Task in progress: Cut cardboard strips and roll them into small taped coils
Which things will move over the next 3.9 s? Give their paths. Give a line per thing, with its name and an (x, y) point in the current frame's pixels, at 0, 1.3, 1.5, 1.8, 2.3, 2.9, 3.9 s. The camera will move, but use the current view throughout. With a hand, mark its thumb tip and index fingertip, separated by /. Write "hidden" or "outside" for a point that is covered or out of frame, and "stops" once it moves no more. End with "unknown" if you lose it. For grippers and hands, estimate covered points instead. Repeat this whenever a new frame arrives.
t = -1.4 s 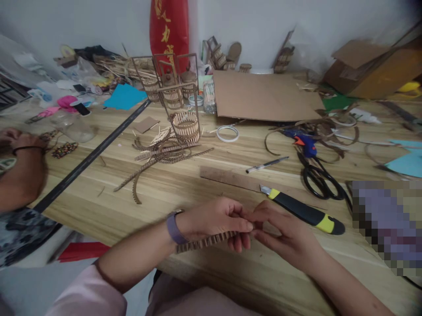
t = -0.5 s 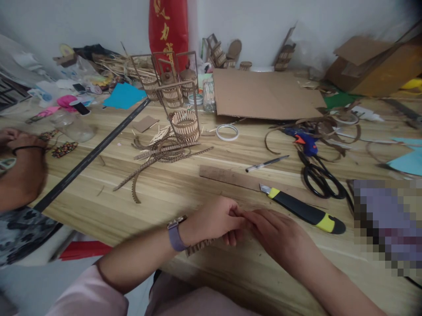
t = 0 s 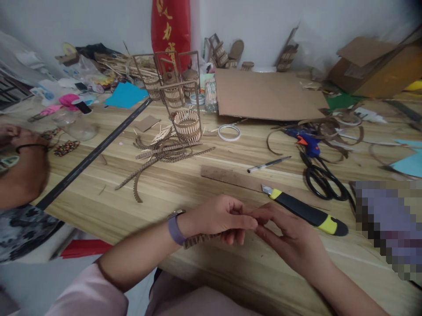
corrugated cardboard strip: (208, 237) (202, 240) (209, 235) (223, 231) (206, 242) (215, 236) (243, 218)
left hand: (264, 223)/(248, 230) (255, 228)/(248, 228) (265, 228)/(251, 231) (262, 225)/(247, 234) (251, 227)/(243, 229) (260, 228)/(252, 231) (250, 226)/(242, 232)

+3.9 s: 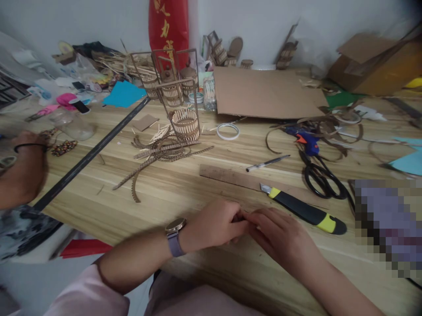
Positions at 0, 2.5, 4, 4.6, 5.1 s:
corrugated cardboard strip: (241, 217) (249, 216) (242, 218) (260, 222) (247, 215)
left hand: (249, 225)/(240, 231) (259, 215)/(254, 219) (251, 226)/(240, 230) (265, 221)/(252, 231) (258, 221)/(246, 229)

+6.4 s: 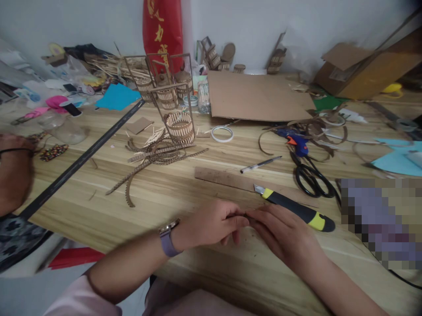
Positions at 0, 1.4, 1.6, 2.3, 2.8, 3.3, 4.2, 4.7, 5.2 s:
corrugated cardboard strip: (244, 216) (246, 222) (247, 225) (256, 229) (258, 236) (256, 224) (257, 225) (261, 239) (247, 216)
left hand: (250, 221)/(243, 231) (248, 228)/(236, 231) (239, 223)/(235, 238) (261, 230)/(252, 233) (261, 238)/(255, 241) (253, 217)/(246, 230) (259, 227)/(255, 228) (266, 251)/(258, 240) (250, 217)/(247, 214)
right hand: (255, 220)/(246, 216) (253, 221)/(243, 218) (252, 222)/(244, 221) (253, 225)/(243, 223) (248, 234)/(244, 236) (256, 220)/(249, 223) (253, 226)/(247, 229) (254, 238)/(245, 239) (246, 224)/(229, 201)

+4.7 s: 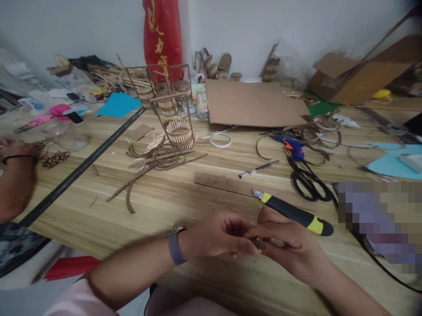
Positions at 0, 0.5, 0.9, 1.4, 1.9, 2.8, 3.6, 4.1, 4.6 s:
corrugated cardboard strip: (259, 244) (246, 221) (236, 202) (224, 184) (244, 231) (238, 223) (245, 232) (238, 212) (245, 217)
white tape roll: (221, 140) (221, 140) (221, 140) (230, 148) (243, 197) (230, 192) (232, 199) (222, 181) (215, 175)
short piece of white tape: hidden hidden hidden hidden hidden hidden (249, 211) (277, 198) (260, 211)
left hand: (264, 255)/(257, 245) (248, 222)/(246, 219) (240, 208)/(234, 204) (230, 189)/(227, 188) (255, 251)/(249, 236) (244, 233)/(237, 219) (250, 242)/(239, 229) (247, 222)/(239, 208) (250, 228)/(247, 212)
right hand: (252, 243)/(244, 244) (245, 228)/(228, 206) (226, 151)/(224, 145) (233, 163)/(231, 163) (270, 201)/(264, 195) (273, 201)/(272, 199) (258, 208)/(254, 210) (281, 198)/(278, 199) (265, 208)/(261, 204)

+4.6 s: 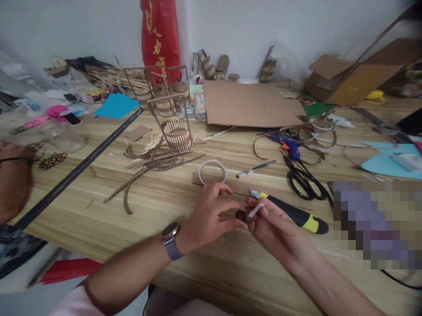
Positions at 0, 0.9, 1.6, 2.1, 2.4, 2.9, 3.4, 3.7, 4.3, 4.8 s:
short piece of white tape: (256, 210) (255, 213) (258, 218) (258, 218) (259, 216) (258, 218) (257, 218) (254, 220) (248, 213) (243, 208)
left hand: (247, 227)/(244, 211) (251, 228)/(244, 209) (253, 229)/(246, 210) (254, 231)/(245, 211) (254, 232)/(244, 212) (255, 231)/(244, 212) (253, 228)/(247, 212) (257, 234)/(251, 217) (254, 233)/(245, 218) (245, 218)/(238, 212)
right hand: (261, 207)/(257, 204) (262, 213)/(263, 214) (265, 214)/(264, 218) (264, 218)/(266, 218) (267, 215)/(270, 217) (266, 218)/(269, 219) (263, 218)/(264, 221) (258, 215)/(257, 216) (250, 215)/(249, 207) (248, 215)/(249, 215)

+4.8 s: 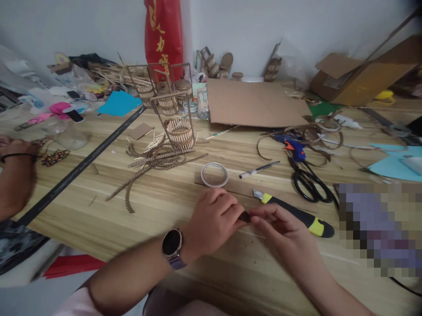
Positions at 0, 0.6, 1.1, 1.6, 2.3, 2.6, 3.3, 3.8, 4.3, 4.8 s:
corrugated cardboard strip: (245, 217) (248, 219) (247, 221) (248, 224) (252, 232) (251, 229) (243, 216) (243, 215) (244, 221) (244, 220)
short piece of white tape: (247, 210) (251, 213) (248, 213) (252, 221) (255, 232) (253, 227) (246, 213) (247, 213) (247, 215) (248, 217)
left hand: (249, 220)/(241, 213) (251, 219)/(250, 219) (251, 221)/(240, 221) (257, 224)/(237, 221) (257, 237)/(235, 223) (256, 230)/(233, 219) (249, 215)/(238, 208) (249, 214)/(242, 208) (252, 220)/(245, 215) (252, 218)/(244, 213)
right hand: (252, 217)/(253, 216) (251, 219)/(255, 221) (250, 220)/(250, 223) (247, 226)/(239, 216) (249, 241)/(241, 233) (252, 239)/(241, 223) (251, 236)/(245, 244) (257, 225)/(253, 224) (254, 221)/(249, 220) (256, 221)/(247, 220)

